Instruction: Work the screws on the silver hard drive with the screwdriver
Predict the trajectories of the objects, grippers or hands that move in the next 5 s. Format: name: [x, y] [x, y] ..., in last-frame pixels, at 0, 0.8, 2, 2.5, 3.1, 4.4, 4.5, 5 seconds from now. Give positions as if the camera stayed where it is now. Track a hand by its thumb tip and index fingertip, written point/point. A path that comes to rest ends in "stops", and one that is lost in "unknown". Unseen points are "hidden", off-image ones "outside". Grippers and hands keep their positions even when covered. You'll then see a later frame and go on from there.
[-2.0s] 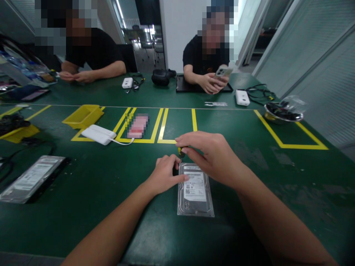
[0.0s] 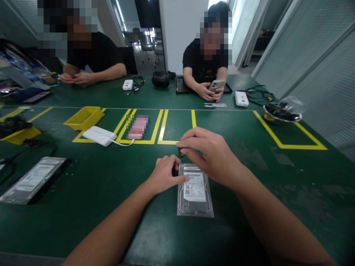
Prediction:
right hand: [185, 148]/[176, 149] [189, 149]/[175, 149] [189, 151]/[174, 151] [189, 149]/[174, 150] [181, 152]/[174, 147] [191, 145]/[176, 147] [190, 145]/[176, 148] [177, 153]/[182, 149]

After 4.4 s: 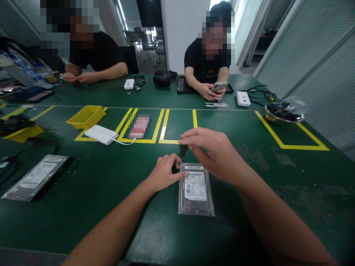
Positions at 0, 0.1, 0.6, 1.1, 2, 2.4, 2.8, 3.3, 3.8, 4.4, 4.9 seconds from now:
black and yellow screwdriver: [184, 151] [184, 151] [185, 147] [183, 145] [184, 145] [182, 146] [183, 145] [185, 143] [183, 150] stops
right hand: [193, 144]/[179, 146] [192, 144]/[179, 147] [179, 151]/[184, 148] [180, 148]/[178, 143] [180, 148]/[183, 144] [173, 147]/[185, 145] [173, 144]/[186, 144] [182, 144]/[180, 142] [188, 145]/[178, 143] [186, 144]/[177, 142] [189, 144]/[176, 143]

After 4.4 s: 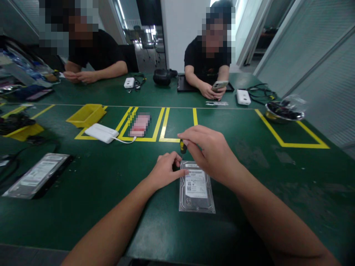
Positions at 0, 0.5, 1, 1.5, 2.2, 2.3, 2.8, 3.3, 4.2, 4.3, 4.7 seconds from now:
left hand: [188, 171]/[180, 164] [188, 171]/[180, 164] [188, 171]/[180, 164] [188, 171]/[180, 164] [189, 171]/[180, 164] [189, 171]/[180, 164] [188, 170]/[180, 164] [187, 171]/[180, 164] [179, 163]/[180, 163] stops
right hand: [186, 142]/[177, 140] [189, 141]/[177, 140] [190, 142]/[176, 142] [194, 141]/[179, 146] [189, 143]/[176, 142] [187, 143]/[176, 141] [180, 143]/[179, 141] [188, 141]/[177, 142] [185, 142]/[180, 142] [184, 143]/[180, 142] [178, 142]/[184, 138]

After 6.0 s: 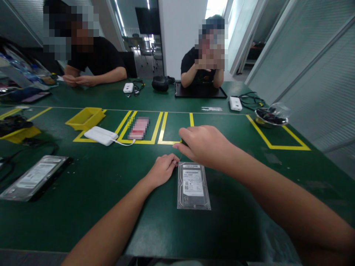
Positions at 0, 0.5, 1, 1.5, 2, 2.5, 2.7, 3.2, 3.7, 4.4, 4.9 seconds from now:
black and yellow screwdriver: [183, 142] [237, 151] [246, 162] [230, 165] [228, 161] stops
left hand: [176, 160]/[178, 165] [182, 166]/[180, 161] [190, 181]/[183, 156] [189, 179]/[183, 156] [190, 177]/[182, 155] [190, 177]/[182, 155] [189, 177]/[183, 154] [188, 176]/[183, 155] stops
right hand: [177, 144]/[184, 141] [224, 157]/[232, 149] [241, 163]/[251, 164] [230, 167]/[236, 170] [226, 164]/[231, 163] [226, 163]/[232, 161] [225, 163]/[231, 160] [225, 164]/[231, 159] [230, 165]/[236, 160] unknown

